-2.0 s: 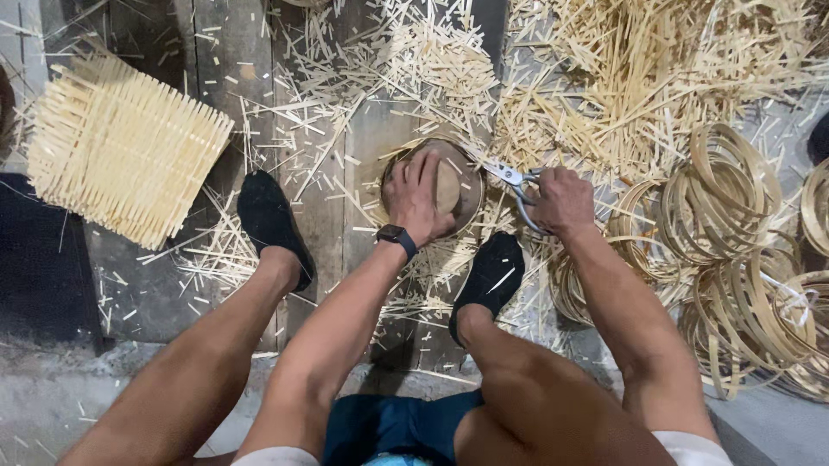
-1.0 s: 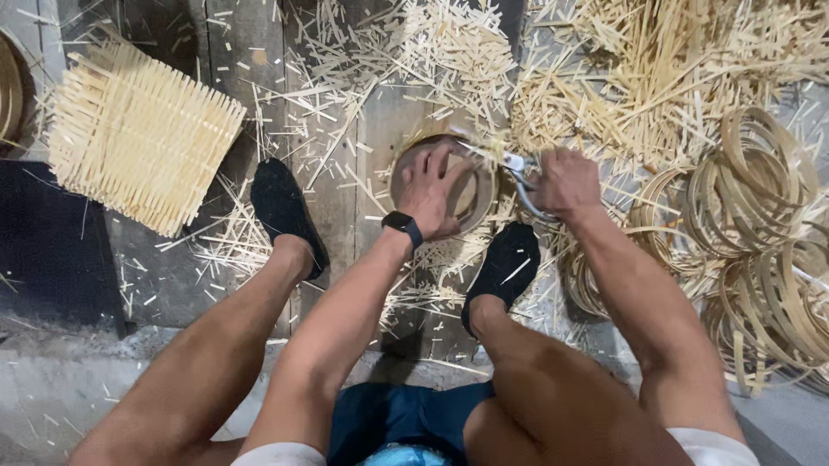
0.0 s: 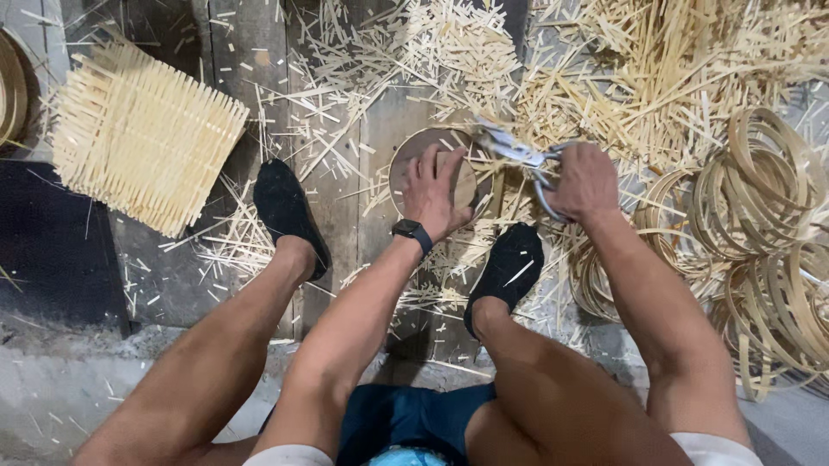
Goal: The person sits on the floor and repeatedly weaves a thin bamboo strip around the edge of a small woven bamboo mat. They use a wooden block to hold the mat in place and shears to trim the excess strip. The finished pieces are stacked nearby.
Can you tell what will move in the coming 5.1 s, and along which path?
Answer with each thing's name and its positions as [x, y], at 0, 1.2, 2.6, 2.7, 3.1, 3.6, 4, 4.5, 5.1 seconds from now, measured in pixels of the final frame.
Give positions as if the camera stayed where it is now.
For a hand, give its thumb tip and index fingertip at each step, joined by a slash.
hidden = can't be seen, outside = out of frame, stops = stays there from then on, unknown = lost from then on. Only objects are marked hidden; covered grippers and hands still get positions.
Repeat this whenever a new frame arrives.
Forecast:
metal shears: [531, 158] [619, 143] stops
round wooden block: [440, 177] [467, 197] [462, 169] [461, 169] [493, 186] [557, 194] [545, 207] [508, 222] [481, 189]
round woven bamboo tray: [440, 177] [466, 193] [461, 170] [457, 170] [490, 162] [423, 151] [430, 124] outside outside
left hand: [466, 216]/[464, 149] [468, 144]/[460, 138] [432, 196]/[436, 198] [429, 192]/[429, 188] [481, 170]/[479, 152] [378, 109]/[377, 127] [447, 185]/[456, 160] outside [299, 10]/outside
right hand: [536, 181]/[566, 163] [513, 189]/[518, 181] [495, 200]/[494, 209] [496, 198]/[500, 198] [471, 186]/[501, 155] [592, 209]/[563, 182] [578, 218]/[556, 196] [540, 230]/[527, 208] [506, 199]/[496, 180]

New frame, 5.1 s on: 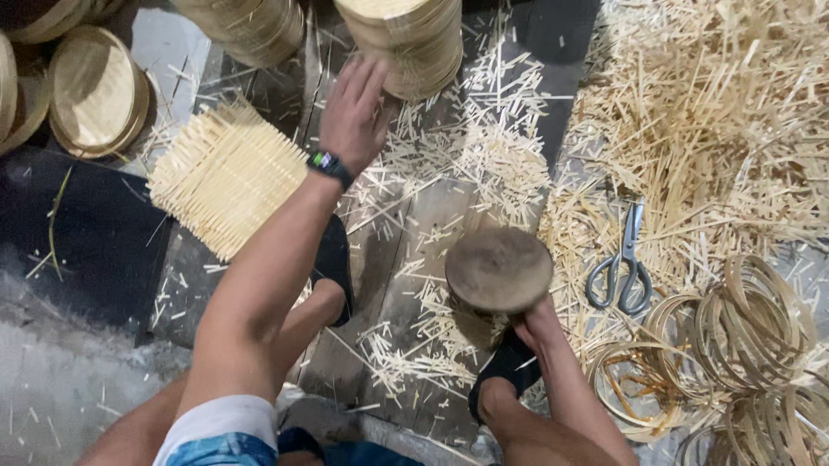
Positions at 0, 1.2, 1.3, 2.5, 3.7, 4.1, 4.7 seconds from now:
woven bamboo mat: [228, 175] [449, 253] [449, 251] [452, 272] [465, 252] [463, 246] [482, 251]
left hand: [384, 110]/[372, 62] [466, 322]/[482, 293] [476, 315]/[486, 291] [462, 276]/[494, 223] [419, 245]/[407, 228] [418, 249]/[406, 237] [401, 232]/[383, 212]
right hand: [520, 283]/[513, 266] [532, 272]/[521, 269] [530, 266]/[520, 267] [485, 281]/[516, 255] [504, 270]/[508, 264] [507, 265]/[519, 276] [808, 380]/[802, 368]

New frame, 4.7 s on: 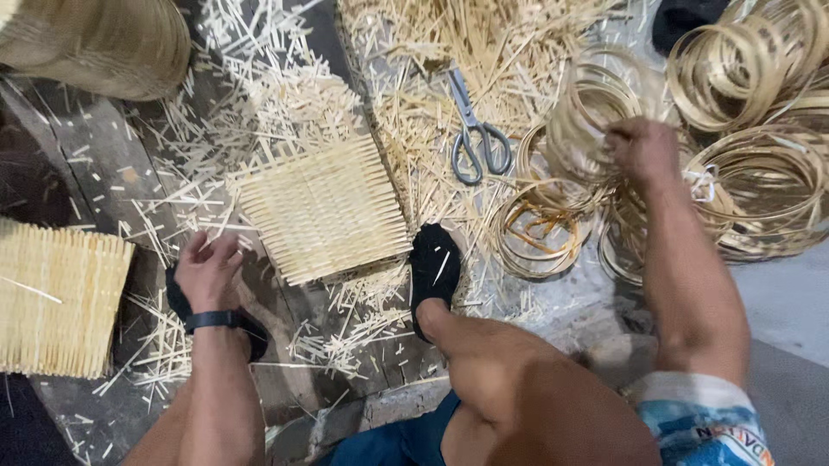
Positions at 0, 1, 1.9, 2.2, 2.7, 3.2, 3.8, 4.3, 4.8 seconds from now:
woven bamboo mat: [323, 210] [323, 210] [323, 210] [323, 210] [323, 210] [323, 210] [323, 210] [323, 210] [331, 190]
thin bamboo strip hoop: [604, 106] [435, 351] [296, 232] [298, 261] [303, 207] [312, 207] [317, 212] [318, 214] [317, 200]
left hand: [232, 239]/[203, 231] [263, 225]/[310, 264] [156, 207]/[186, 220] [205, 198]/[197, 233] [244, 217]/[234, 210] [264, 228]/[249, 219] [270, 234]/[259, 227] [267, 232]/[257, 228] [279, 167]/[276, 161]
right hand: [615, 143]/[608, 136] [333, 264]/[332, 259] [383, 150]/[359, 174] [351, 169]/[387, 188] [356, 185]/[364, 178] [360, 190]/[364, 181] [362, 190]/[367, 183] [356, 191]/[361, 186] [319, 277]/[292, 233]

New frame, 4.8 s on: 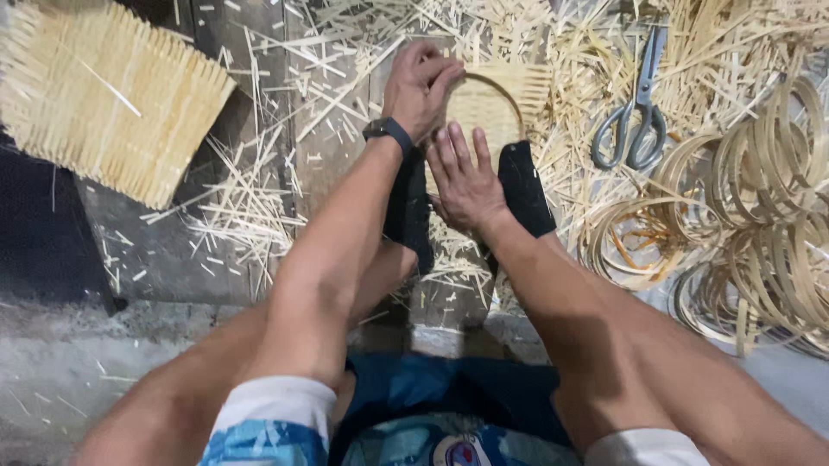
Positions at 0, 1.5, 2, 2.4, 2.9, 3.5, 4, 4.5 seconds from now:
metal shears: [639, 104] [621, 116] [597, 161] [522, 137] [525, 130] [531, 137] [517, 133] [523, 133]
woven bamboo mat: [482, 119] [442, 144] [442, 147] [446, 154] [445, 156] stops
left hand: [456, 72]/[453, 65] [421, 192]/[441, 162] [467, 175]/[473, 108] [490, 173]/[449, 111] [471, 184]/[468, 115] [482, 174]/[439, 111] [467, 198]/[472, 121] [471, 195]/[471, 122]
right hand: [431, 200]/[431, 146] [598, 166]/[627, 152] [577, 161]/[592, 169] [528, 162]/[560, 140] [536, 152]/[565, 143] [537, 150]/[564, 133] [534, 148]/[564, 132] [532, 145]/[558, 133]

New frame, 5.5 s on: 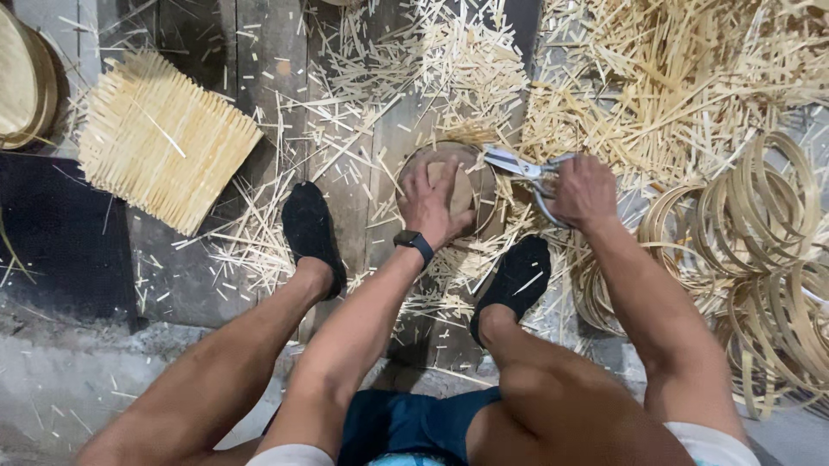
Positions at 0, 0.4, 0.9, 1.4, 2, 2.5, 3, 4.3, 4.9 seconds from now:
metal shears: [534, 173] [534, 170] [557, 165] [572, 160] [621, 144] stops
round wooden block: [447, 189] [446, 189] [452, 193] [450, 199] [472, 210] [466, 205] [468, 179] [505, 191] [592, 195]
woven bamboo mat: [447, 189] [446, 189] [452, 193] [450, 199] [472, 209] [465, 206] [468, 183] [449, 170] [463, 134]
left hand: [471, 221]/[459, 157] [472, 221]/[465, 159] [460, 236]/[486, 182] [453, 217]/[470, 166] [481, 157]/[475, 153] [424, 194]/[417, 190] [440, 215]/[444, 212] [409, 142]/[412, 140] [438, 194]/[458, 175]
right hand: [541, 182]/[568, 173] [542, 181]/[569, 169] [559, 186]/[576, 179] [572, 179]/[580, 169] [510, 193]/[517, 199] [512, 209]/[513, 209] [508, 207]/[509, 216] [532, 206]/[522, 178] [622, 215]/[596, 182]

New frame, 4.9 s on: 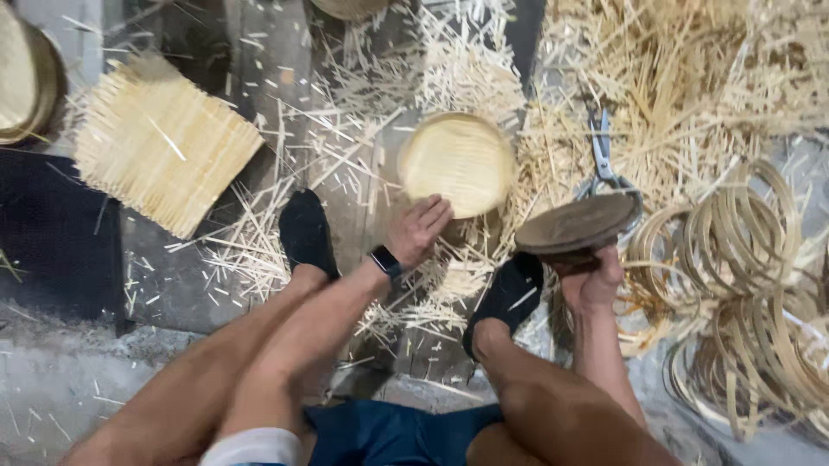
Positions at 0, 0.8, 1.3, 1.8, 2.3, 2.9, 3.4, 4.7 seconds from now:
round wooden block: [576, 227] [574, 233] [598, 257] [794, 462] outside hidden hidden outside
woven bamboo mat: [456, 166] outside outside hidden hidden hidden hidden hidden
left hand: [431, 221]/[450, 203] outside outside [140, 328]/[123, 300] [200, 432]/[193, 409] [173, 437]/[164, 424] [170, 428]/[163, 408] [195, 406]/[190, 394]
right hand: [604, 245]/[580, 215] [597, 247]/[583, 225] [633, 281]/[605, 245] outside/[733, 416] outside [662, 451]/[648, 390] outside/[686, 432] outside/[699, 458]

